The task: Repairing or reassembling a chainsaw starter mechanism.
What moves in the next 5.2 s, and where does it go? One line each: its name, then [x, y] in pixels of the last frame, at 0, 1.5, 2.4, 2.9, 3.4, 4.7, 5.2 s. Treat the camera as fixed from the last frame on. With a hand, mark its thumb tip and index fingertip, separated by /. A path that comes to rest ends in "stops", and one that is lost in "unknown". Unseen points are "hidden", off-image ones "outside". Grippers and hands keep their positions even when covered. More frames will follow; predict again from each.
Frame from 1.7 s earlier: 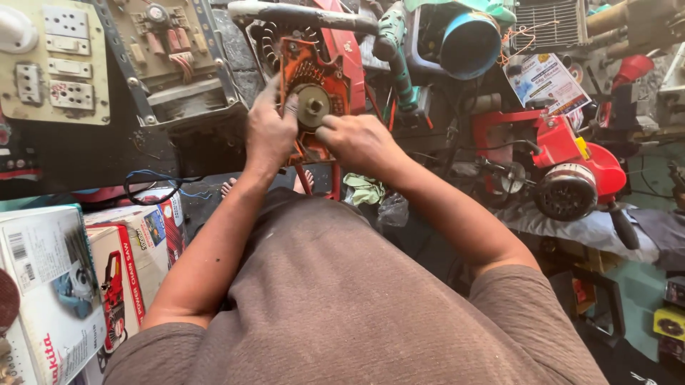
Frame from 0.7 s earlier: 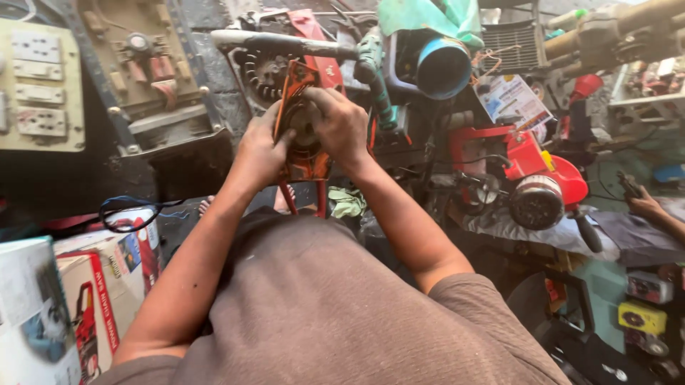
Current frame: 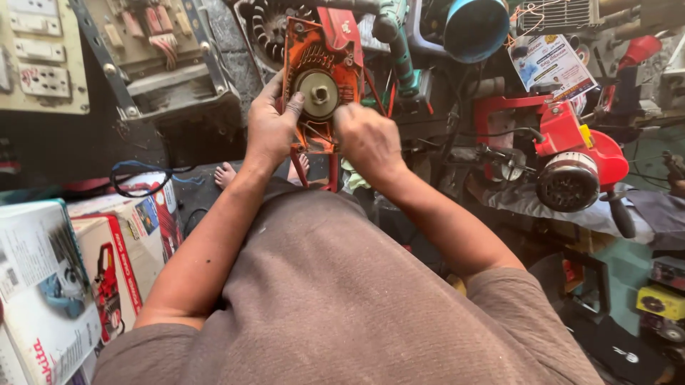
orange recoil starter housing with pulley and cord: [319, 90] [321, 135] [327, 146] [328, 146] [328, 145] [334, 152] [337, 158]
left hand: [302, 96]/[295, 67] [303, 142]/[301, 107] [299, 157]/[295, 122] [314, 161]/[310, 143] [315, 159]/[307, 147] [313, 165]/[309, 141] [312, 164]/[309, 150]
right hand: [346, 118]/[348, 123] [321, 108]/[322, 102] [347, 161]/[352, 154] [341, 184]/[346, 177] [356, 165]/[360, 166] [352, 135]/[348, 123] [353, 185]/[357, 182]

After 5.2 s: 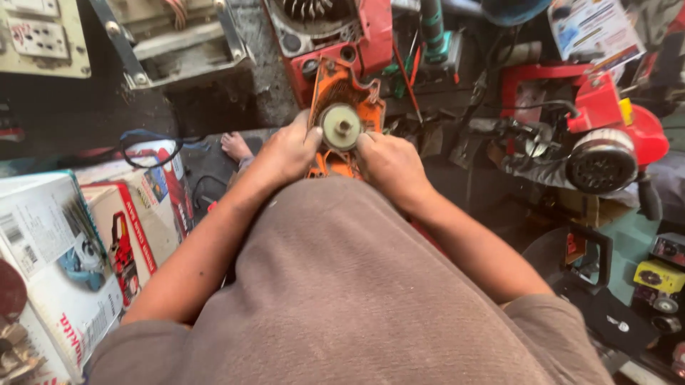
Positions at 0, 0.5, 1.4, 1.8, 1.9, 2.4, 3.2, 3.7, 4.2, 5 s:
orange recoil starter housing with pulley and cord: [345, 122] [333, 112] [318, 53] [309, 59] [314, 68] [313, 104] [326, 101] [305, 38] [294, 6] [294, 5]
left hand: [318, 128]/[314, 112] [326, 120]/[323, 102] [290, 48]/[289, 43] [317, 114]/[293, 52] [318, 124]/[295, 57] [299, 125]/[286, 79] [311, 120]/[298, 107] [294, 64]/[280, 49] [284, 35]/[267, 23] [290, 39]/[269, 27]
right hand: [361, 152]/[366, 149] [357, 153]/[354, 149] [312, 103]/[305, 91] [292, 105]/[281, 88] [291, 97]/[280, 86] [320, 80]/[328, 80] [314, 118]/[319, 110] [348, 123]/[354, 107] [307, 135]/[316, 110] [305, 101]/[313, 92]

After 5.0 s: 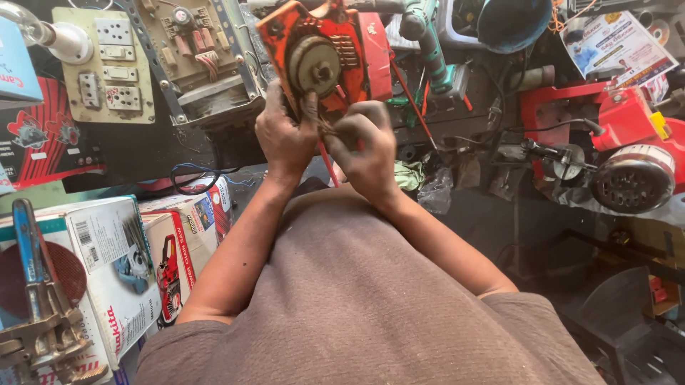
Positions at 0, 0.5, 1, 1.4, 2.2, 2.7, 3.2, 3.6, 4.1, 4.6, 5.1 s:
orange recoil starter housing with pulley and cord: [316, 62] [308, 59] [316, 61] [315, 55] [338, 71] [321, 70] [327, 69] [332, 79] [338, 99] [342, 106] [343, 113]
left hand: [313, 89]/[297, 81] [310, 88]/[295, 88] [314, 91]/[298, 88] [314, 84]/[298, 80] [326, 100]/[307, 84] [315, 94]/[303, 86] [321, 100]/[309, 88] [326, 102]/[309, 91] [332, 121]/[318, 109] [329, 126]/[313, 109] [327, 126]/[313, 115]
right hand: [327, 137]/[333, 129] [320, 133]/[323, 118] [324, 143]/[329, 134] [337, 169]/[331, 154] [351, 127]/[346, 102] [347, 139]/[349, 89] [336, 133]/[332, 97] [335, 122]/[337, 109] [335, 112]/[328, 106] [344, 83]/[344, 74] [373, 110]/[368, 107]

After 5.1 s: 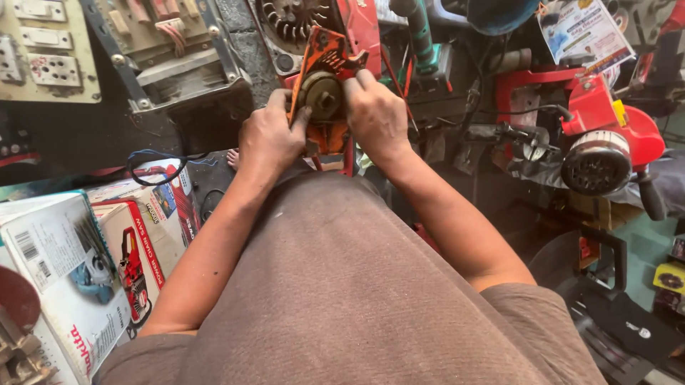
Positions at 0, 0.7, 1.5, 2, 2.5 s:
orange recoil starter housing with pulley and cord: [325, 93] [329, 88] [335, 88] [327, 79] [350, 57]
left hand: [308, 107]/[292, 94] [320, 104]/[313, 100] [315, 82]/[315, 86] [309, 75]/[316, 66] [330, 61]/[333, 29]
right hand: [358, 90]/[353, 87] [339, 119]/[353, 99] [351, 126]/[349, 123] [345, 116]/[337, 113] [324, 70]/[323, 63]

